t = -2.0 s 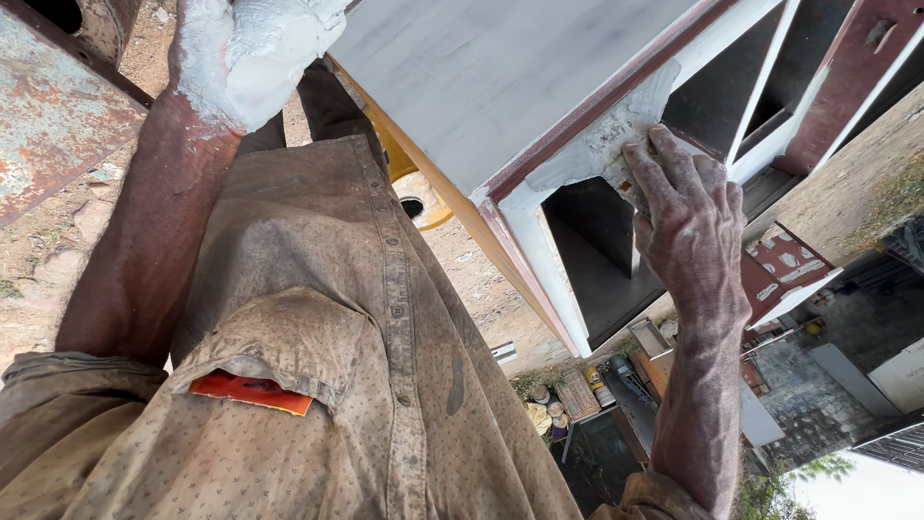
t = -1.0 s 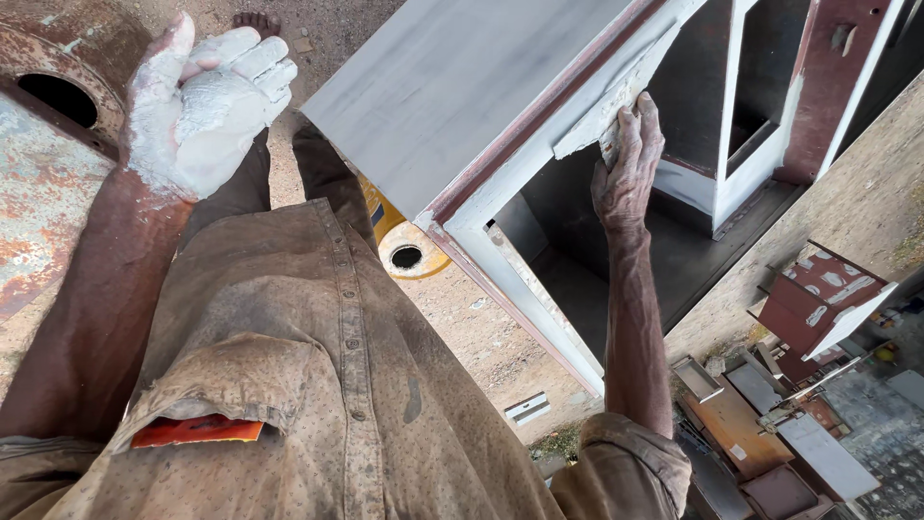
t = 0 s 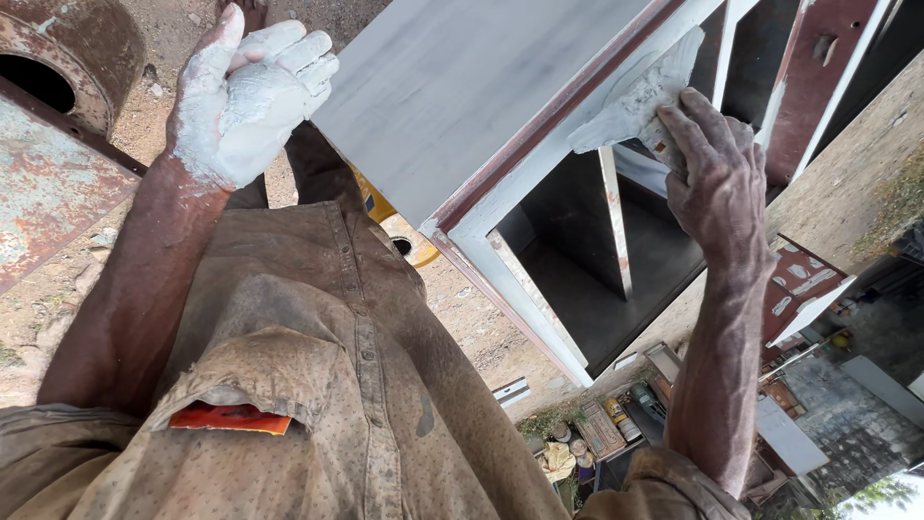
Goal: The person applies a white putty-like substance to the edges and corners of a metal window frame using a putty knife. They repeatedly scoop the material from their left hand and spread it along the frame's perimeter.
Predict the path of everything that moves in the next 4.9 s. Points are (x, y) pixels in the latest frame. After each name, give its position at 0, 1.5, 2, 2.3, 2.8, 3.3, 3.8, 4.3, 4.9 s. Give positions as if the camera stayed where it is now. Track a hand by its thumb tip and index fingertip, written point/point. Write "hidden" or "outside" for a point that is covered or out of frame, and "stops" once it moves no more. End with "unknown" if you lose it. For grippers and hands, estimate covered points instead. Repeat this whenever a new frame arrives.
wide metal putty knife: (644, 107) (601, 154) (580, 162) (578, 160) (695, 234) (451, 222) (549, 216) (530, 202) (705, 250)
lump of white putty: (261, 107) (249, 105) (246, 103) (248, 100) (365, 103) (446, 144) (283, 108) (225, 124) (336, 136)
left hand: (215, 22)/(293, 32) (212, 40)/(243, 49) (210, 46)/(247, 45) (198, 48)/(252, 49) (348, 28)/(427, 39) (392, 74)/(490, 99) (205, 41)/(263, 56) (148, 64)/(212, 62) (296, 69)/(390, 51)
right hand: (681, 168)/(674, 115) (636, 222)/(618, 154) (616, 226)/(599, 164) (612, 224)/(595, 167) (654, 287)/(667, 232) (442, 287)/(475, 238) (580, 287)/(561, 228) (567, 276)/(536, 212) (650, 300)/(678, 258)

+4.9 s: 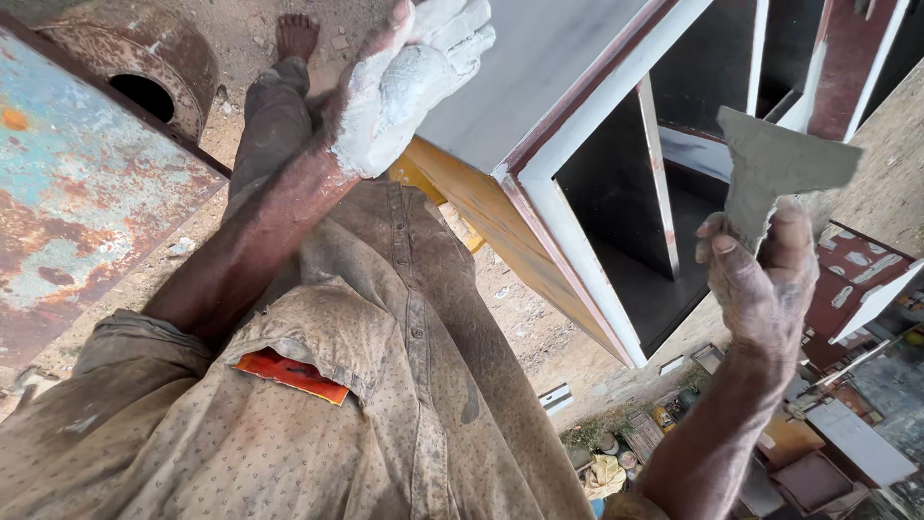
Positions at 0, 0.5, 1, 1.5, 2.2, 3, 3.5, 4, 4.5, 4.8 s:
wide metal putty knife: (772, 176) (432, 135) (548, 31) (598, 32) outside outside outside outside (593, 7) (486, 112)
lump of white putty: (410, 87) (440, 59) outside outside outside outside outside outside outside outside
left hand: (381, 18)/(456, 5) outside outside outside outside outside outside outside outside outside
right hand: (717, 234)/(743, 191) (429, 213)/(459, 156) (513, 125)/(508, 43) (520, 75)/(602, 60) (549, 8)/(610, 22) outside outside outside outside (498, 37)/(485, 98)

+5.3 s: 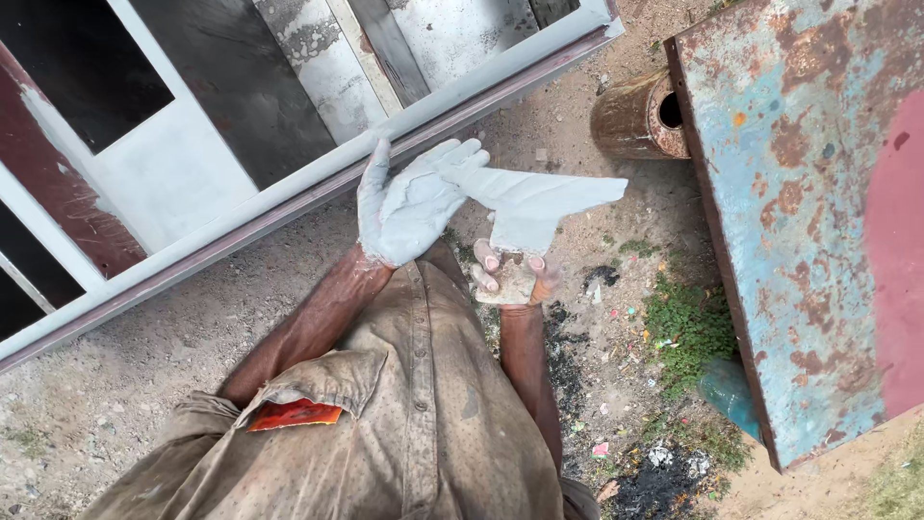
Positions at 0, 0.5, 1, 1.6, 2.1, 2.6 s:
wide metal putty knife: (525, 214) (493, 222) (340, 204) (397, 320) (439, 324) (386, 357)
lump of white putty: (414, 204) (352, 248) (212, 287) (377, 323) (413, 335) (411, 365)
left hand: (370, 138)/(450, 138) (300, 197)/(386, 180) (120, 338)/(140, 221) (326, 337)/(295, 295) (331, 457)/(313, 388) (363, 400)/(336, 362)
right hand: (532, 263)/(507, 216) (521, 259)/(487, 237) (380, 222)/(331, 191) (387, 257)/(405, 320) (425, 263)/(442, 331) (451, 317)/(387, 354)

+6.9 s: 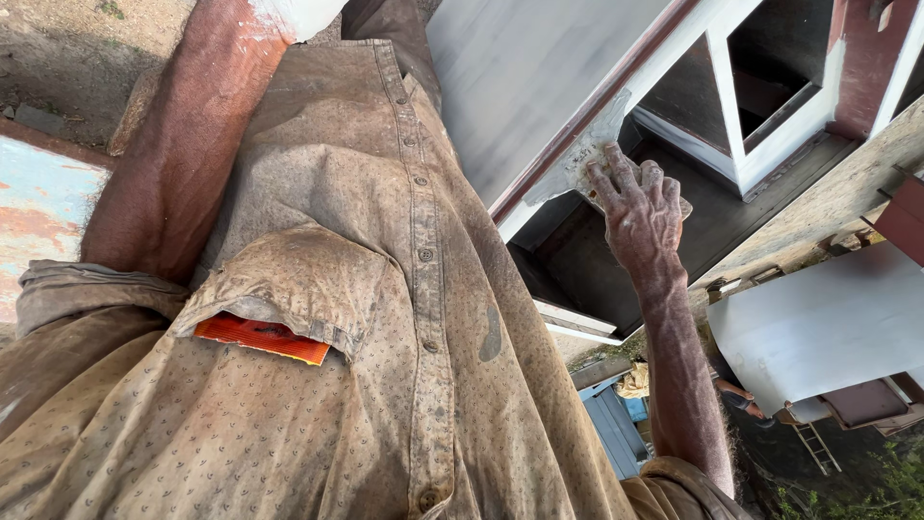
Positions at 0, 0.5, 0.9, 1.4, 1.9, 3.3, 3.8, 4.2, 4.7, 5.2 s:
wide metal putty knife: (589, 156) (603, 188) (627, 133) (606, 135) (611, 132) (670, 120) (606, 146) (600, 144) (705, 152) outside
right hand: (614, 197)/(592, 166) (628, 218)/(610, 186) (640, 187)/(637, 141) (631, 162)/(619, 133) (636, 167)/(621, 130) (683, 182)/(671, 138) (630, 191)/(611, 158) (623, 191)/(609, 161) (676, 206)/(698, 156) (472, 97)/(555, 12)

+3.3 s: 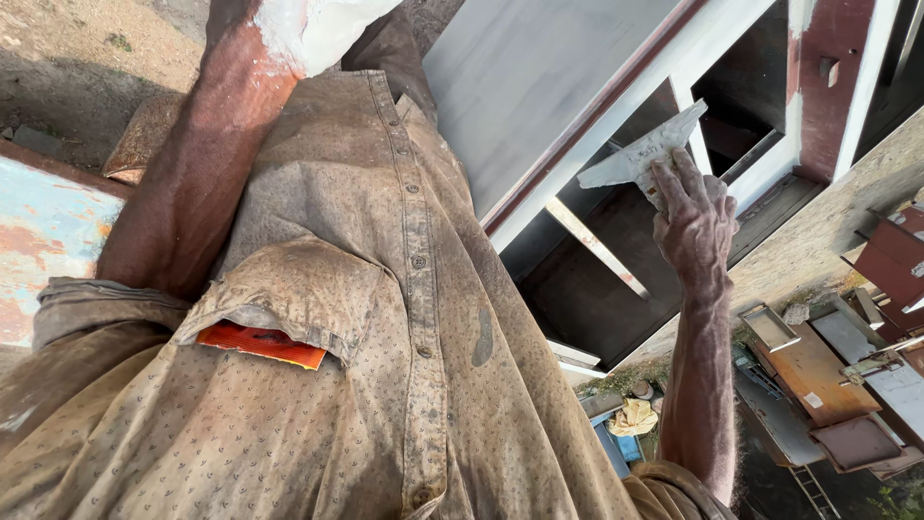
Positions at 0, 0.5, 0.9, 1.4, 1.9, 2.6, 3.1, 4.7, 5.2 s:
wide metal putty knife: (647, 156) (588, 177) (583, 176) (676, 183) (519, 19) (558, 100) (584, 56) (632, 117) (646, 97)
lump of white putty: hidden hidden hidden (482, 10) outside outside outside hidden outside
right hand: (661, 213)/(649, 172) (611, 220)/(592, 189) (605, 219)/(591, 191) (651, 232)/(670, 188) (461, 127)/(532, 57) (522, 145)/(518, 95) (554, 134)/(579, 56) (654, 165)/(642, 127) (674, 141)/(654, 107)

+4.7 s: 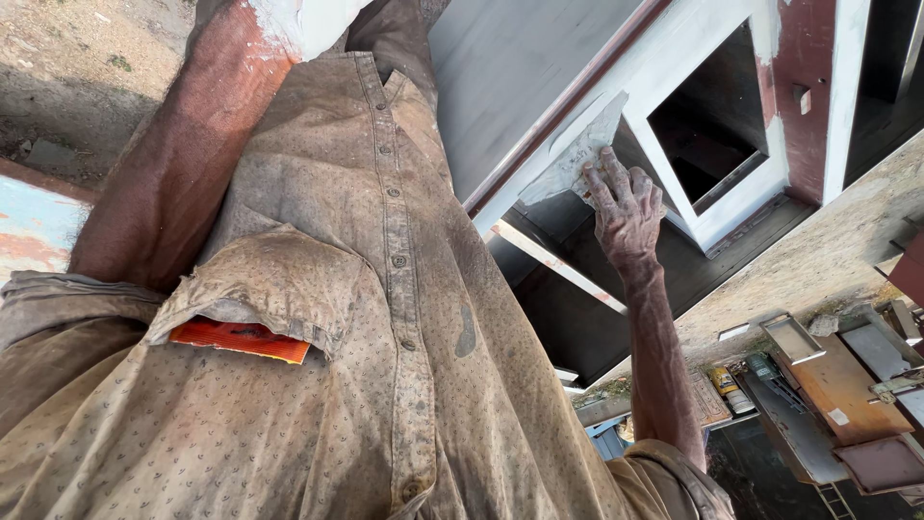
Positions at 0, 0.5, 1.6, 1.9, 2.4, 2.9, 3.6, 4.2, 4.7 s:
wide metal putty knife: (580, 156) (587, 142) (628, 116) (614, 107) (616, 103) (636, 101) (619, 98) (682, 63) (690, 67)
lump of white putty: hidden (332, 21) (304, 5) (295, 7) (315, 6) (327, 7) (315, 13) outside outside
right hand: (603, 200)/(587, 166) (613, 183)/(593, 152) (645, 165)/(636, 125) (636, 153)/(625, 119) (636, 151)/(623, 115) (664, 158)/(648, 116) (650, 144)/(627, 114) (694, 119)/(691, 72) (692, 115)/(688, 81)

